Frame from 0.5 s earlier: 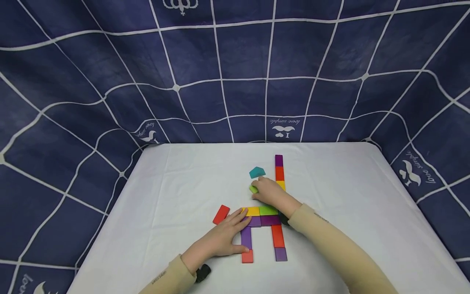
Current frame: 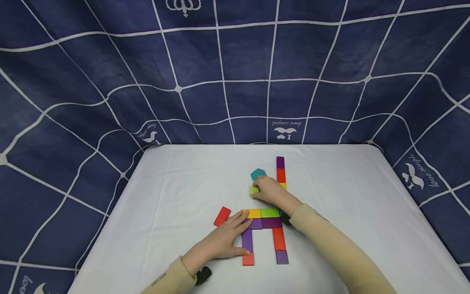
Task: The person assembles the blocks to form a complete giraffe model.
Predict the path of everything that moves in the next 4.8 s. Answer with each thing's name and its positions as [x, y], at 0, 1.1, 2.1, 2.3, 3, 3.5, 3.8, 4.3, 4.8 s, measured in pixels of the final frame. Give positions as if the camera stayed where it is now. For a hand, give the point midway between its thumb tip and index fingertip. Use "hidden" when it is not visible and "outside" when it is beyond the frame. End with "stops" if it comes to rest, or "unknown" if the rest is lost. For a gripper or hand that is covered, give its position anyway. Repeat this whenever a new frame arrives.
small lime green square block: [254, 190] [288, 154] [283, 155] stops
right hand: [251, 193] [289, 156] [283, 158] [280, 159] [280, 160] [280, 159] [279, 160] [268, 169] [257, 177]

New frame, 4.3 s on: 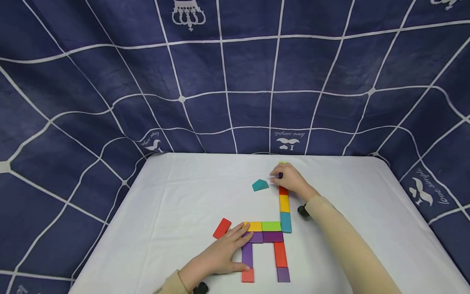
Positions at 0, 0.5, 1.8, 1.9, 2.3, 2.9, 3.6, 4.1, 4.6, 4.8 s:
teal pentagon block: [260, 185] [259, 185] [300, 171] [300, 171] [298, 169] [295, 167] stops
right hand: [270, 179] [258, 187] [305, 170] [306, 170] [305, 169] [301, 166] [299, 165] [301, 164] [295, 183] [287, 205]

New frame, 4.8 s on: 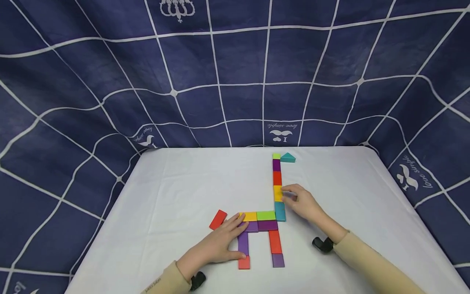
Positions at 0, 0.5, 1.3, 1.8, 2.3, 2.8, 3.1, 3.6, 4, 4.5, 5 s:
right hand: [281, 195] [267, 241] [268, 250] [269, 242] stops

